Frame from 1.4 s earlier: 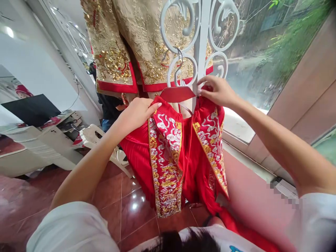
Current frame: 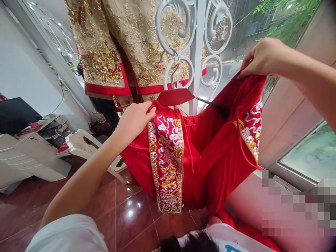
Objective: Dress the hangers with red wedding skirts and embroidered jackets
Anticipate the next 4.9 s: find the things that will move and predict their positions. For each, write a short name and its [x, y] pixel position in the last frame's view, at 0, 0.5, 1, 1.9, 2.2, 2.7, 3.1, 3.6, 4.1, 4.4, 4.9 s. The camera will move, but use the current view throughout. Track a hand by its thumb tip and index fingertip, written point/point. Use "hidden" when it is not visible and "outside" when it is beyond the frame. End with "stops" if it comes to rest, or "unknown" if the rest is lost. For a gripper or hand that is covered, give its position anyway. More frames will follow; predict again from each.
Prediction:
red embroidered pleated skirt: [193, 150] [181, 154] [174, 165] [173, 158] [180, 156] [170, 157] [170, 155] [187, 144] [186, 144] [177, 154] [189, 150]
left hand: [154, 109]/[150, 116] [157, 110]/[149, 118] [175, 110]/[173, 96] [190, 116]/[188, 117] [199, 120]/[195, 120] [192, 122]/[191, 123] [192, 121]/[190, 123] [198, 113]/[199, 107] [203, 90]/[211, 85] [197, 87]/[206, 90] [201, 85]/[208, 91]

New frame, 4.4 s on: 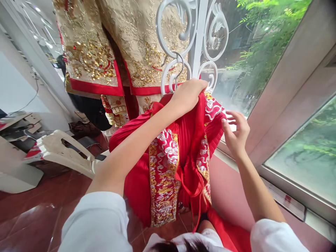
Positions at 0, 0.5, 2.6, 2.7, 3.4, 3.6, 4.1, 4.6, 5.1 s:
red embroidered pleated skirt: [174, 160] [186, 155] [184, 152] [185, 149] [182, 160] [184, 159] [182, 162] [188, 159] [181, 167]
red hanger with metal hook: [169, 99] [171, 98] [171, 100] [171, 99] [177, 99] [179, 100] [184, 100] [181, 101] [173, 102]
left hand: [196, 92]/[204, 96] [200, 91]/[206, 97] [198, 93]/[205, 96] [199, 93]/[205, 95] [198, 96]/[202, 103] [197, 97]/[199, 104] [179, 118]/[185, 109] [128, 98]/[129, 107] [164, 120]/[161, 120]
right hand: [219, 122]/[221, 114] [239, 121]/[241, 114] [251, 99]/[250, 96] [269, 95]/[270, 88] [242, 133]/[239, 131] unknown

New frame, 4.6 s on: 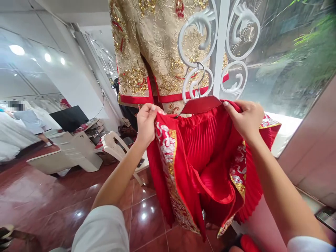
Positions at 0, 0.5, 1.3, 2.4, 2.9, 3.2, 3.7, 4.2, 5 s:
red embroidered pleated skirt: [207, 162] [200, 170] [202, 166] [201, 167] [201, 161] [201, 166] [189, 164] [189, 159] [196, 160]
red hanger with metal hook: [202, 105] [193, 106] [196, 105] [197, 105] [198, 105] [196, 105] [193, 106] stops
left hand: [155, 106]/[155, 113] [183, 123]/[181, 123] [173, 122]/[173, 117] [168, 126]/[167, 122] [161, 105]/[161, 113] [165, 111]/[162, 116] [168, 156]/[172, 135] [159, 151]/[160, 146] [197, 190]/[192, 176]
right hand: [225, 103]/[228, 111] [216, 112]/[216, 117] [220, 104]/[223, 116] [226, 113]/[222, 119] unknown

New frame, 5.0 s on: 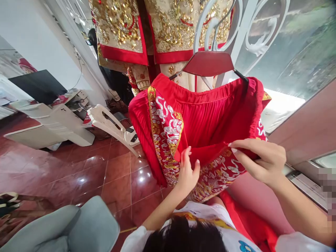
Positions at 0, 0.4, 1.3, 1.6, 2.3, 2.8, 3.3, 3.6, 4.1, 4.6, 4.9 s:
red embroidered pleated skirt: [198, 133] [196, 129] [190, 128] [189, 130] [189, 130] [190, 128] [191, 129] [192, 128] [193, 129] [192, 129] [189, 129]
left hand: [196, 161]/[192, 149] [180, 153]/[180, 153] [187, 160]/[185, 157] [185, 162]/[184, 166] [179, 164]/[177, 163] [184, 165]/[183, 167] [185, 168]/[183, 170] [184, 169]/[181, 174] [178, 164]/[178, 168] [173, 163]/[172, 167] [172, 163]/[171, 168]
right hand: [236, 147]/[231, 149] [233, 150]/[228, 150] [190, 160]/[185, 158] [194, 157]/[189, 156] [191, 162]/[187, 158] [203, 142]/[200, 140] [186, 164]/[186, 168] [186, 169]/[190, 174] [187, 154]/[190, 156] [185, 142]/[187, 147] [200, 151]/[199, 141]

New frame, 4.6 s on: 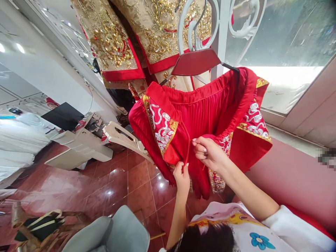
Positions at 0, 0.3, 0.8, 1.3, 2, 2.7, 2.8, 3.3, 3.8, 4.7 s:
red embroidered pleated skirt: [197, 127] [194, 127] [201, 135] [213, 140] [217, 133] [204, 138] [202, 140] [205, 140] [206, 127] [205, 127]
red hanger with metal hook: [196, 62] [196, 62] [196, 62] [196, 62] [207, 57] [203, 61] stops
left hand: [186, 163]/[186, 167] [185, 163]/[185, 169] [192, 173]/[193, 172] [163, 91]/[168, 91] [165, 99]/[168, 95] [152, 72]/[161, 74] [153, 68]/[165, 70] [192, 121]/[189, 113] [167, 136]/[167, 124] [171, 153]/[167, 146]
right hand: [191, 141]/[195, 145] [209, 148]/[207, 137] [258, 93]/[247, 93] [289, 56]/[275, 66] [255, 93]/[271, 104] [241, 65]/[235, 63] [238, 68]/[232, 66] [247, 89]/[247, 78] [195, 147]/[195, 147] [194, 150]/[197, 154]

